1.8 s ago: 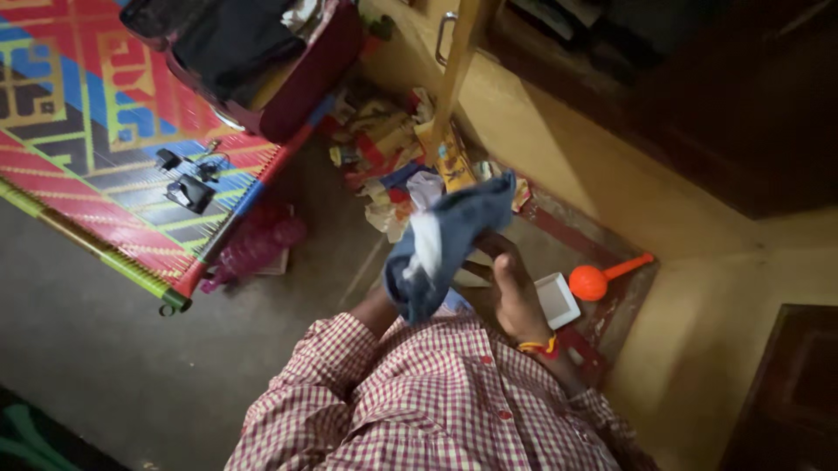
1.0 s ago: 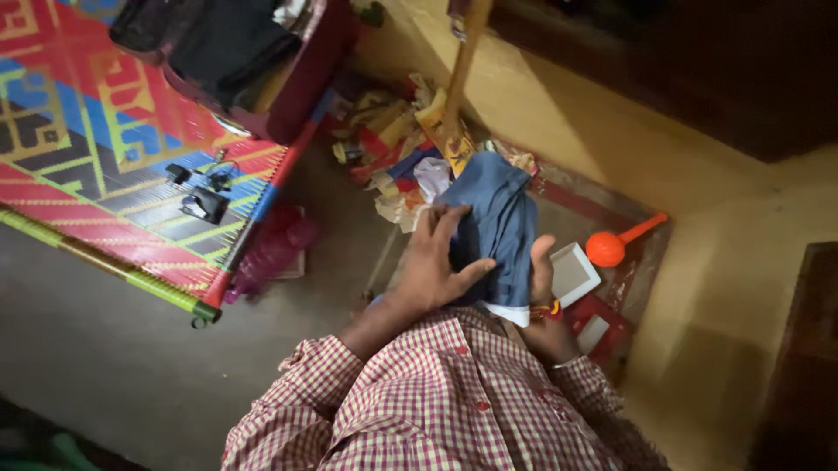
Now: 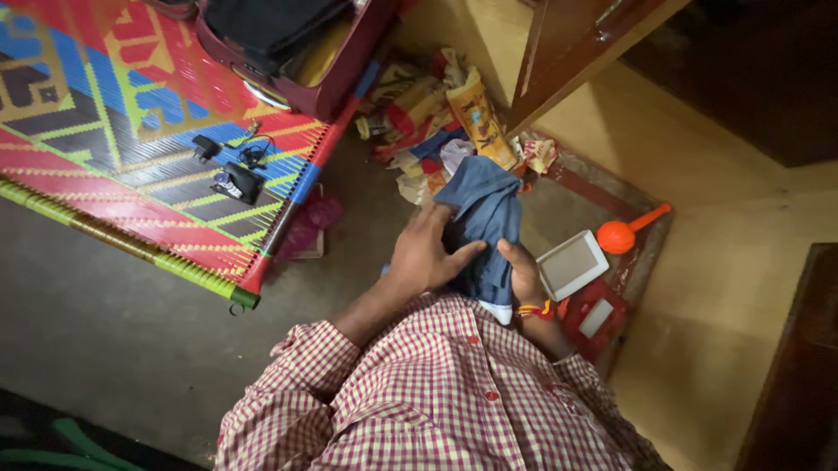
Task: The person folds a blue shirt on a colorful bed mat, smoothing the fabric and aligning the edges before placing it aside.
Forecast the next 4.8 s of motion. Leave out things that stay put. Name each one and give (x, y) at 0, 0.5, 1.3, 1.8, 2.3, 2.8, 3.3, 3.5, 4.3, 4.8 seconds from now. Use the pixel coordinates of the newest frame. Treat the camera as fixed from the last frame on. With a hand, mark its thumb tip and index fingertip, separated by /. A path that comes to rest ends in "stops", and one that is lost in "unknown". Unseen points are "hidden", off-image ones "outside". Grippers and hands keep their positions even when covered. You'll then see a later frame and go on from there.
blue shirt: (482, 233) (484, 241) (468, 228) (442, 218) (434, 197) (457, 186) (462, 186) (447, 192) (507, 259) (516, 225)
left hand: (477, 246)/(453, 213) (455, 222)/(452, 218) (386, 191)/(406, 172) (434, 173)/(433, 161) (433, 160)/(432, 150) (417, 167)/(427, 174) (373, 128)/(388, 128) (369, 127)/(384, 124) (625, 393)/(646, 402) (636, 395)/(687, 361)
right hand: (505, 240)/(479, 224) (516, 243)/(489, 226) (553, 229)/(519, 204) (484, 211)/(478, 194) (454, 193)/(453, 192) (557, 134)/(547, 116) (582, 178)/(578, 173) (566, 214)/(557, 205) (470, 173)/(461, 156) (490, 143)/(477, 129)

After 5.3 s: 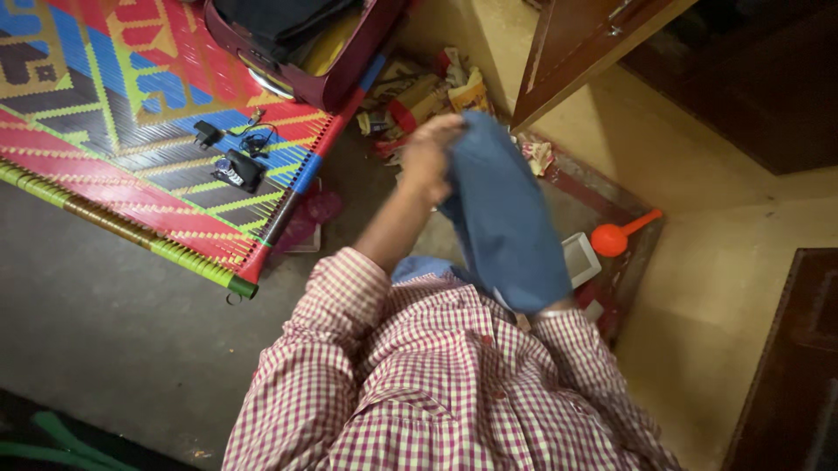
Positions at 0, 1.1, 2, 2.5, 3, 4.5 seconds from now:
blue shirt: (505, 212) (511, 187) (473, 214) (483, 218) (471, 201) (474, 237)
left hand: (449, 131)/(460, 123) (496, 219)/(498, 195) (486, 172)/(482, 190) (486, 188)/(464, 195) (435, 159)/(421, 164) (490, 211)/(503, 215)
right hand: (493, 192)/(468, 180) (524, 214)/(533, 169) (485, 239)/(502, 225) (478, 258)/(499, 247) (513, 232)/(527, 228) (503, 206)/(506, 186)

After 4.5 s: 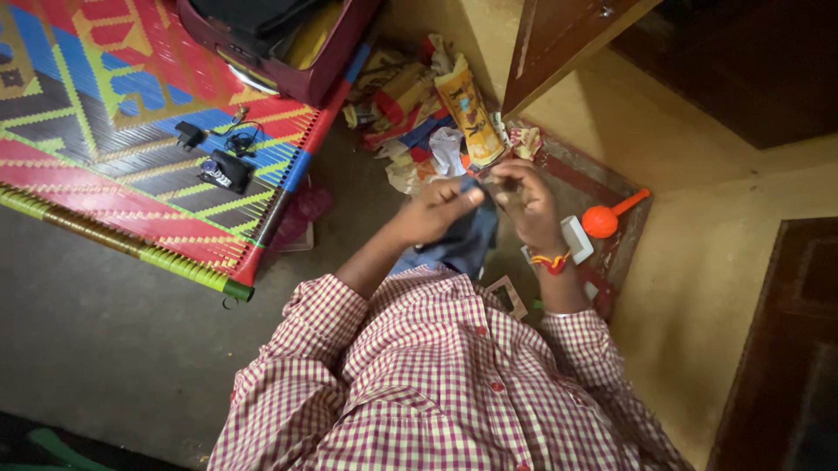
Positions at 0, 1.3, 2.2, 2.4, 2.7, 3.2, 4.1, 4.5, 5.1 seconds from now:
blue shirt: (465, 233) (449, 196) (513, 202) (515, 218) (503, 231) (451, 205) (408, 198) (416, 190) (454, 171)
left hand: (479, 206)/(492, 208) (375, 221)/(385, 215) (421, 178)/(404, 154) (422, 188)/(430, 174) (443, 204)/(454, 202) (434, 194)/(449, 185) (400, 207)/(410, 191) (374, 190)/(378, 184) (322, 155)/(329, 143)
right hand: (492, 200)/(493, 179) (499, 176)/(521, 162) (515, 189)/(506, 152) (522, 202)/(511, 165) (515, 221)/(502, 187) (481, 238)/(470, 211) (449, 227)/(440, 213) (517, 186)/(503, 176) (582, 176)/(595, 151)

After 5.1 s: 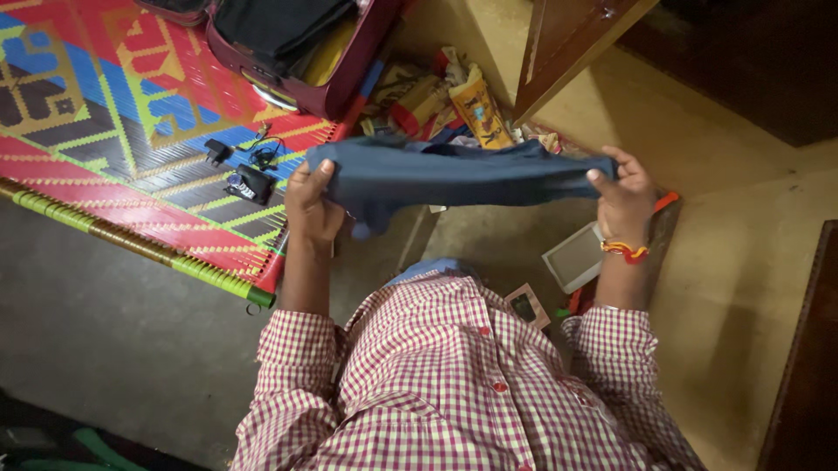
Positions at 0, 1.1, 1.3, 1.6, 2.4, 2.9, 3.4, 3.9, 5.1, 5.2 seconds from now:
blue shirt: (458, 177) (465, 186) (467, 188) (476, 193) (476, 200) (453, 205) (417, 210) (391, 214) stops
left hand: (328, 166)/(334, 154) (346, 179)/(313, 151) (354, 182)/(342, 157) (355, 176)/(352, 162) (375, 203)/(370, 179) (391, 211)/(384, 188) (368, 204)/(357, 181) (376, 211)/(367, 185) (383, 226)/(375, 197) (382, 223)/(373, 196)
right hand: (590, 176)/(603, 150) (590, 189)/(595, 168) (595, 188)/(600, 169) (604, 184)/(611, 164) (594, 203)/(601, 179) (545, 214)/(552, 205) (500, 223)/(501, 212) (452, 237)/(445, 222) (424, 216)/(413, 199) (422, 221)/(413, 206)

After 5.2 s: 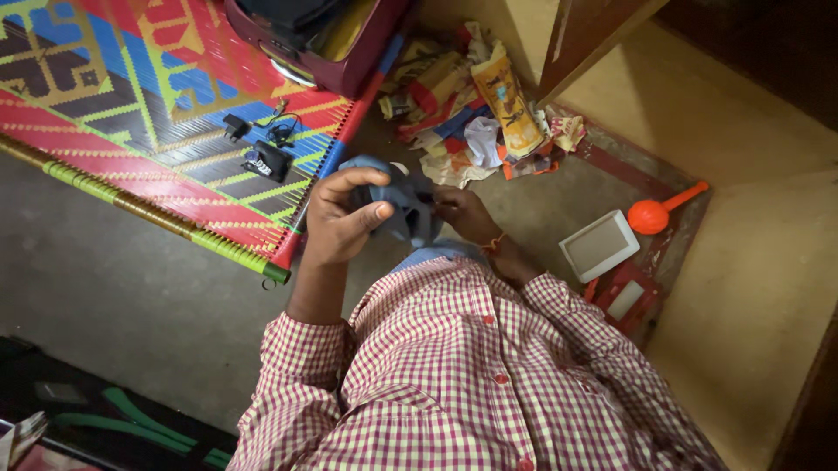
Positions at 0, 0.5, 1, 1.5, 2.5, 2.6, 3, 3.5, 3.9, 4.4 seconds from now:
blue shirt: (403, 204) (437, 189) (505, 192) (509, 215) (517, 210) (519, 212) (521, 216) (520, 209) (516, 228) (517, 230)
left hand: (391, 212)/(383, 184) (362, 190)/(354, 174) (394, 202)/(394, 190) (429, 238)/(434, 216) (427, 212)/(427, 203) (429, 218)/(431, 211) (427, 216)/(427, 199) (425, 206)/(423, 191) (431, 213)/(432, 199) outside
right hand: (433, 210)/(424, 195) (540, 163)/(534, 153) (590, 169)/(577, 157) (615, 180)/(604, 172) (613, 184)/(608, 177) (614, 185)/(605, 176) (618, 186)/(611, 177) (615, 188)/(609, 180) (594, 205)/(582, 197) (580, 205)/(572, 196)

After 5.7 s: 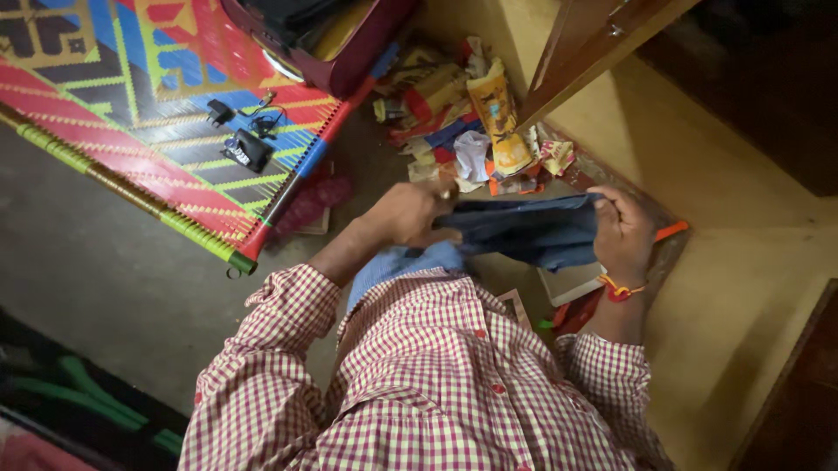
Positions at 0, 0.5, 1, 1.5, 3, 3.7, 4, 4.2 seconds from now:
blue shirt: (526, 228) (502, 203) (511, 199) (496, 170) (504, 222) (501, 193) (500, 183) (482, 181)
left hand: (452, 248)/(441, 225) (411, 160)/(416, 135) (407, 177)/(412, 150) (353, 95)/(361, 81) (515, 210)/(551, 84) (481, 164)/(502, 139) (483, 162)/(500, 136) (478, 159)/(493, 132)
right hand: (600, 199)/(592, 192) (593, 196)/(594, 183) (633, 180)/(632, 171) (622, 180)/(633, 179) (537, 209)/(548, 176) (520, 190)/(544, 169) (521, 194)/(530, 181) (534, 168)/(519, 162)

